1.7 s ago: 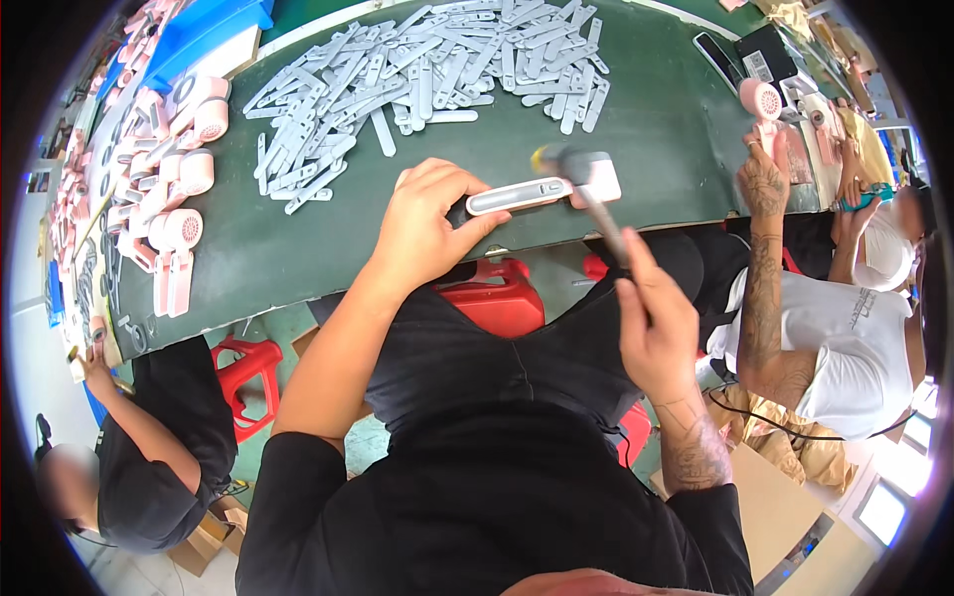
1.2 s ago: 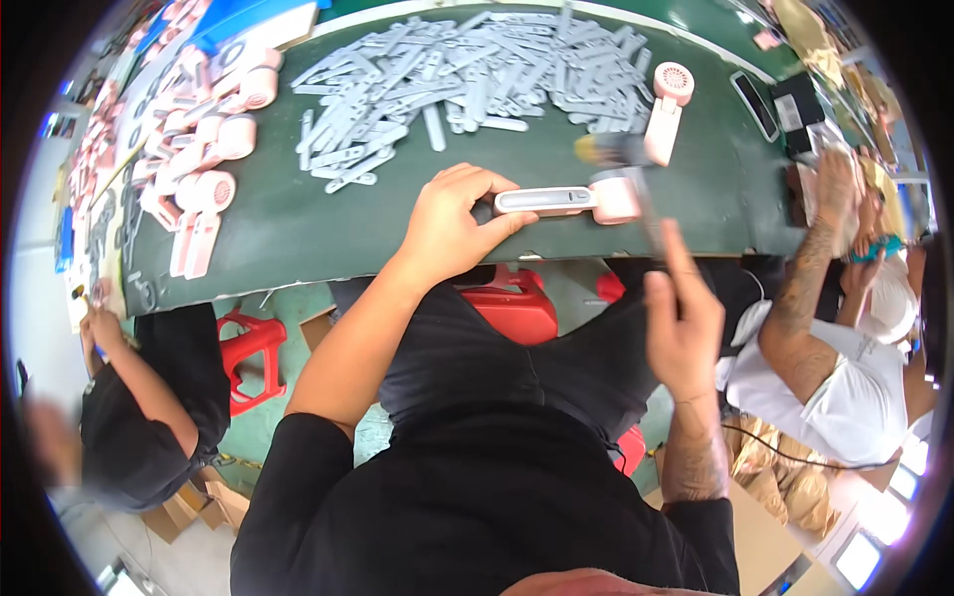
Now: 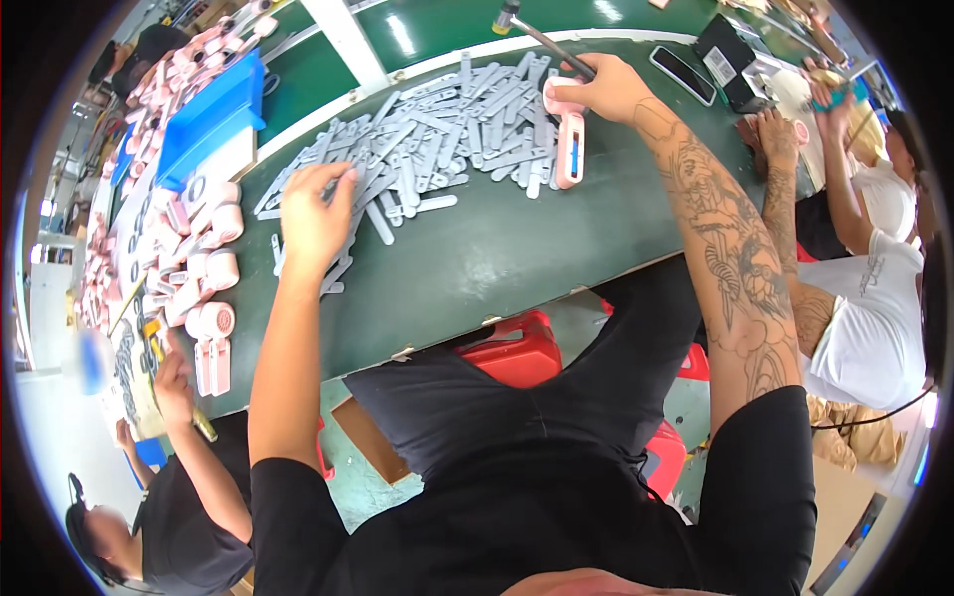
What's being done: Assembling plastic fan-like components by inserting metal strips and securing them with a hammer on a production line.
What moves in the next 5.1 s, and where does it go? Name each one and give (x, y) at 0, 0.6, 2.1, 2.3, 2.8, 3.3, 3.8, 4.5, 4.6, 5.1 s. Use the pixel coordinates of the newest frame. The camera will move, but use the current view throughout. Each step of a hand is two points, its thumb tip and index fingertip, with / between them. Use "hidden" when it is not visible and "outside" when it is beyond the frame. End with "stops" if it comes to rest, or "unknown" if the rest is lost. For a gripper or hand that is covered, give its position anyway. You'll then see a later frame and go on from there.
small mallet with yellow and black head: (543, 40) (634, 159) hidden (563, 186) (564, 185) (564, 186) (561, 185) (598, 215) (598, 246) (588, 258)
pink handheld fan: (568, 131) (577, 241) (540, 245) (539, 246) (537, 241) (537, 241) (535, 240) (543, 239) stops
grey cover strip: (334, 185) (541, 267) (481, 278) (477, 279) (475, 277) (487, 274) (455, 248) (505, 242) (508, 243) (515, 244)
left hand: (353, 175)/(347, 168) (538, 273)/(539, 259) (485, 282)/(483, 261) (484, 285)/(482, 262) (475, 280)/(477, 254) (490, 280)/(495, 247) (472, 244)/(473, 230) (521, 242)/(516, 230) stops
right hand: (550, 93)/(567, 75) (591, 213)/(614, 201) unknown

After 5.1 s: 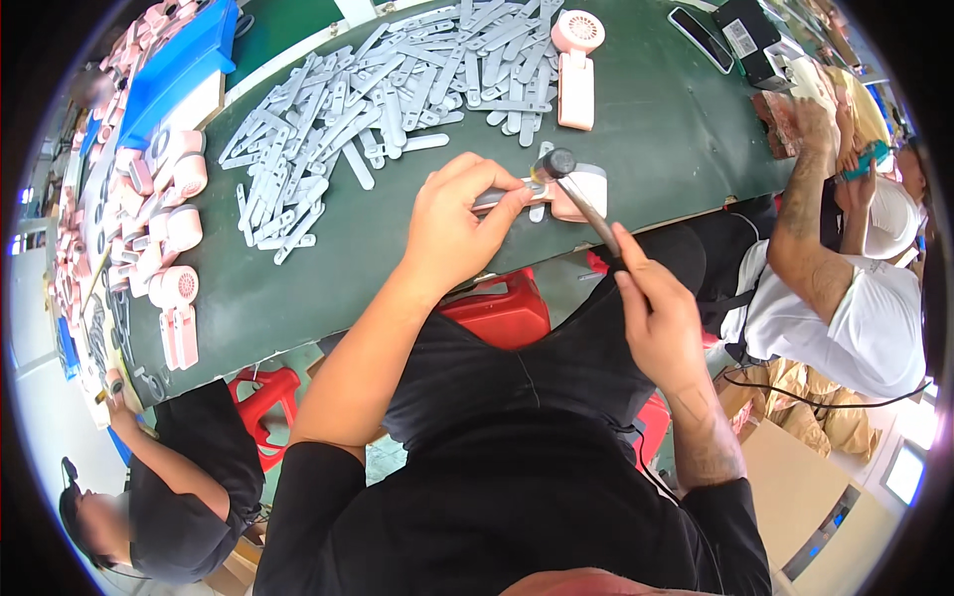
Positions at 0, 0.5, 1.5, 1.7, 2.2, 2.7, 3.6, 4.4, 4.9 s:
small mallet with yellow and black head: (590, 215) (559, 222) (568, 190) (682, 192) (634, 68) outside (659, 169) (576, 220) (553, 143)
pink handheld fan: (549, 192) (541, 197) (516, 190) (304, 130) hidden hidden hidden hidden hidden
pink handheld fan: (575, 66) (575, 66) (575, 66) (575, 66) (575, 66) (578, 81) (556, 210) (558, 210) (554, 202)
grey cover strip: (507, 195) (497, 200) (478, 195) hidden hidden hidden hidden hidden hidden
grey cover strip: (540, 191) (540, 191) (540, 191) (540, 191) (540, 191) (519, 170) (518, 236) (532, 233) (531, 214)
left hand: (518, 198)/(509, 185) (483, 220)/(468, 198) (460, 219)/(442, 201) (283, 199)/(280, 192) (261, 181)/(255, 172) (502, 182)/(489, 175) (516, 235)/(513, 219) (535, 222)/(532, 216) (530, 211)/(526, 201)
right hand: (632, 273)/(625, 222) (606, 278)/(590, 224) (613, 263)/(604, 212) (689, 261)/(695, 215) (627, 128)/(634, 108) (561, 34)/(593, 42) (580, 201)/(601, 202) (604, 272)/(602, 228) (564, 226)/(576, 141)

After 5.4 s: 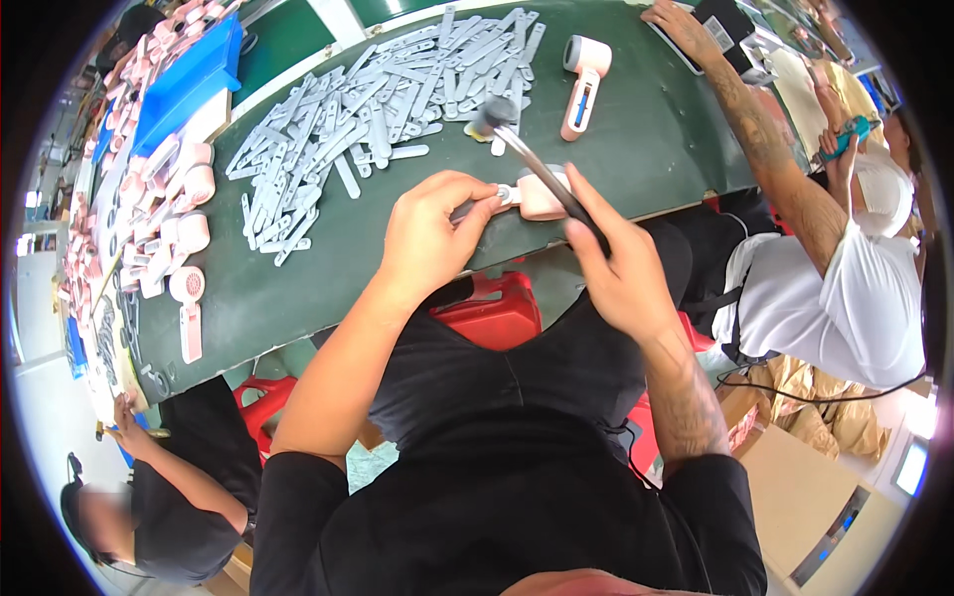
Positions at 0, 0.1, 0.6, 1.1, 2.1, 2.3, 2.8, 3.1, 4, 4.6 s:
small mallet with yellow and black head: (543, 174) (566, 197) (562, 211) (539, 226) (666, 143) (612, 128) (602, 141) (594, 142) (597, 217) (482, 142)
pink handheld fan: (516, 195) (518, 196) (518, 193) (511, 205) (163, 226) (123, 214) hidden hidden hidden hidden
pink handheld fan: hidden hidden hidden hidden hidden hidden hidden outside (488, 259) (447, 201)
left hand: (491, 202)/(492, 192) (495, 203)/(491, 194) (501, 205)/(491, 195) (469, 235)/(455, 214) (172, 238)/(173, 239) (132, 250)/(119, 258) outside outside (426, 227)/(449, 251) (348, 140)/(340, 136)
right hand: (570, 226)/(571, 168) (602, 252)/(594, 201) (599, 273)/(587, 221) (591, 287)/(572, 231) (675, 185)/(683, 153) (637, 149)/(640, 125) (641, 164)/(644, 151) (635, 167)/(642, 161) (566, 232)/(565, 169) (475, 204)/(502, 158)

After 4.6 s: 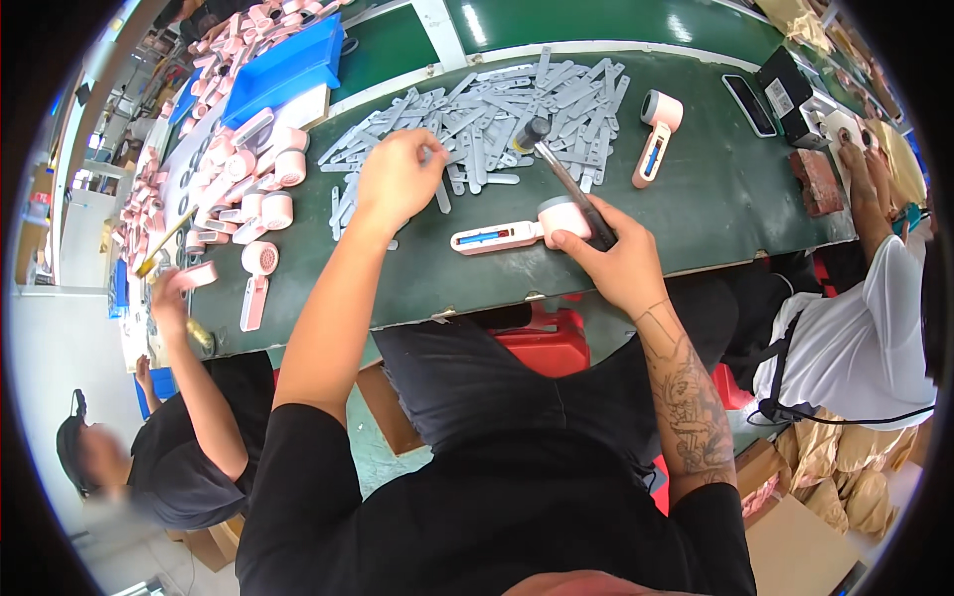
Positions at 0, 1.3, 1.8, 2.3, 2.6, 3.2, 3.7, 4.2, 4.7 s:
small mallet with yellow and black head: (566, 182) (566, 187) (620, 237) (597, 236) (555, 269) (592, 212) (703, 182) (644, 66) (680, 148)
pink handheld fan: (656, 137) (656, 137) (656, 137) (656, 137) (656, 137) (656, 137) (656, 137) (659, 147) (637, 213)
pink handheld fan: (529, 231) (539, 233) (543, 235) (536, 234) (542, 238) (501, 231) (218, 180) hidden hidden
grey cover strip: (426, 153) (508, 236) (505, 242) (503, 241) (504, 249) (469, 239) hidden hidden hidden
left hand: (443, 159)/(435, 154) (510, 243)/(516, 225) (516, 242)/(512, 232) (505, 253)/(490, 232) (491, 266)/(480, 243) (449, 255)/(437, 232) (244, 206)/(220, 208) (436, 135)/(420, 140) (475, 170)/(476, 165)
right hand: (555, 237)/(581, 199) (557, 242)/(583, 201) (625, 298)/(626, 250) (622, 297)/(621, 248) (592, 316)/(580, 264) (614, 280)/(607, 232) (680, 220)/(687, 202) (641, 110)/(666, 105) (656, 192)/(687, 198)

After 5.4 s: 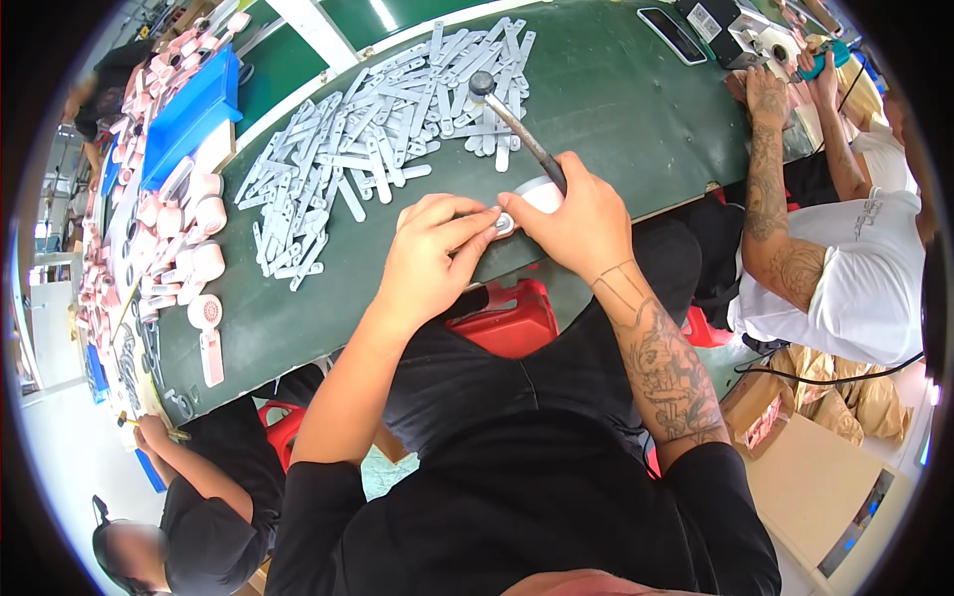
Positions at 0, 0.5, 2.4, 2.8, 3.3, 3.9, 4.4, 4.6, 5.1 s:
small mallet with yellow and black head: (522, 133) (574, 218) (532, 244) (632, 110) (603, 151) (478, 19) (656, 48) (651, 124) (576, 138)
pink handheld fan: (516, 215) (507, 220) (499, 218) (300, 197) (166, 292) (163, 375) stops
pink handheld fan: hidden hidden hidden hidden (608, 70) (568, 72) (600, 136) (580, 200) (519, 217)
left hand: (484, 230)/(492, 210) (494, 230)/(489, 222) (473, 253)/(455, 211) (307, 236)/(297, 224) (180, 298)/(172, 307) (265, 226)/(252, 220) (393, 172)/(400, 156) (407, 147)/(411, 139) (414, 136)/(414, 122)
right hand: (507, 200)/(555, 174) (608, 280)/(598, 236) (580, 291)/(562, 249) (658, 156)/(655, 125) (626, 154)/(631, 123) (517, 45)/(521, 14) (617, 103)/(636, 105) (605, 174)/(622, 178) (545, 198)/(576, 192)

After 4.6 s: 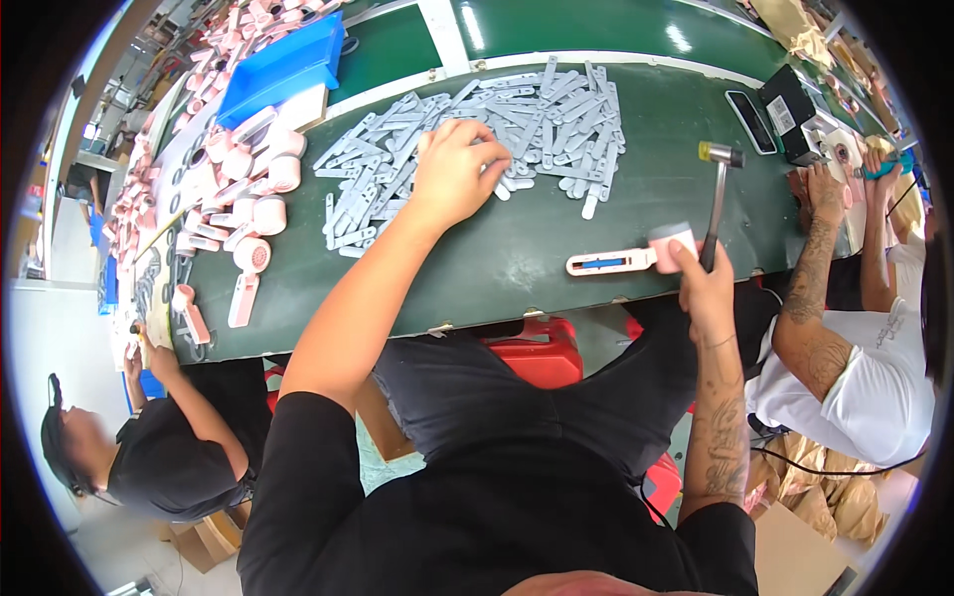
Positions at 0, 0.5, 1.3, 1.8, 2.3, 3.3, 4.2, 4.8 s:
small mallet with yellow and black head: (717, 204) (651, 202) (656, 230) (658, 278) (600, 302) (719, 231) (634, 223) (611, 44)
pink handheld fan: (638, 258) (582, 261) (591, 261) (597, 263) (594, 261) (360, 235) (246, 235) hidden
grey cover strip: hidden (489, 153) (563, 264) (566, 266) (554, 268) hidden hidden hidden
left hand: (496, 168)/(502, 162) (510, 161)/(514, 148) (577, 268)/(580, 255) (578, 270)/(573, 263) (545, 287)/(536, 266) (338, 291)/(327, 275) (266, 232)/(241, 214) (296, 208)/(273, 194)
right hand: (669, 240)/(680, 247) (613, 250)/(638, 250) (656, 280)/(666, 252) (661, 342)/(665, 297) (636, 351)/(635, 303) (720, 282)/(727, 249) (668, 251)/(676, 243) (613, 95)/(631, 83)

